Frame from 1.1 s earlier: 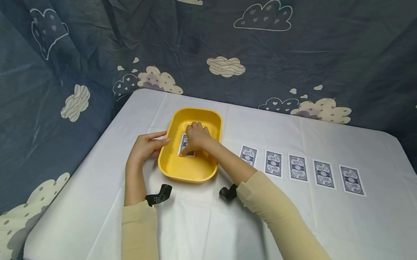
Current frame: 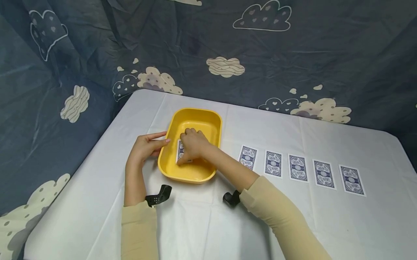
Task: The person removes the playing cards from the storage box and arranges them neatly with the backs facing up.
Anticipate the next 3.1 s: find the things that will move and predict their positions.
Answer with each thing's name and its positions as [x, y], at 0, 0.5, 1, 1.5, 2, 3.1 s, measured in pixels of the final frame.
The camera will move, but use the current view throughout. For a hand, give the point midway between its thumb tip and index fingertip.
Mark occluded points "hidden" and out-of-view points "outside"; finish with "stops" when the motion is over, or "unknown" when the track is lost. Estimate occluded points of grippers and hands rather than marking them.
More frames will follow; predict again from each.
blue patterned playing card: [185, 152] [199, 131] [268, 134] [322, 153] [371, 168] hidden
right hand: [186, 151] [200, 131] [268, 134] [321, 152] [368, 169] unknown

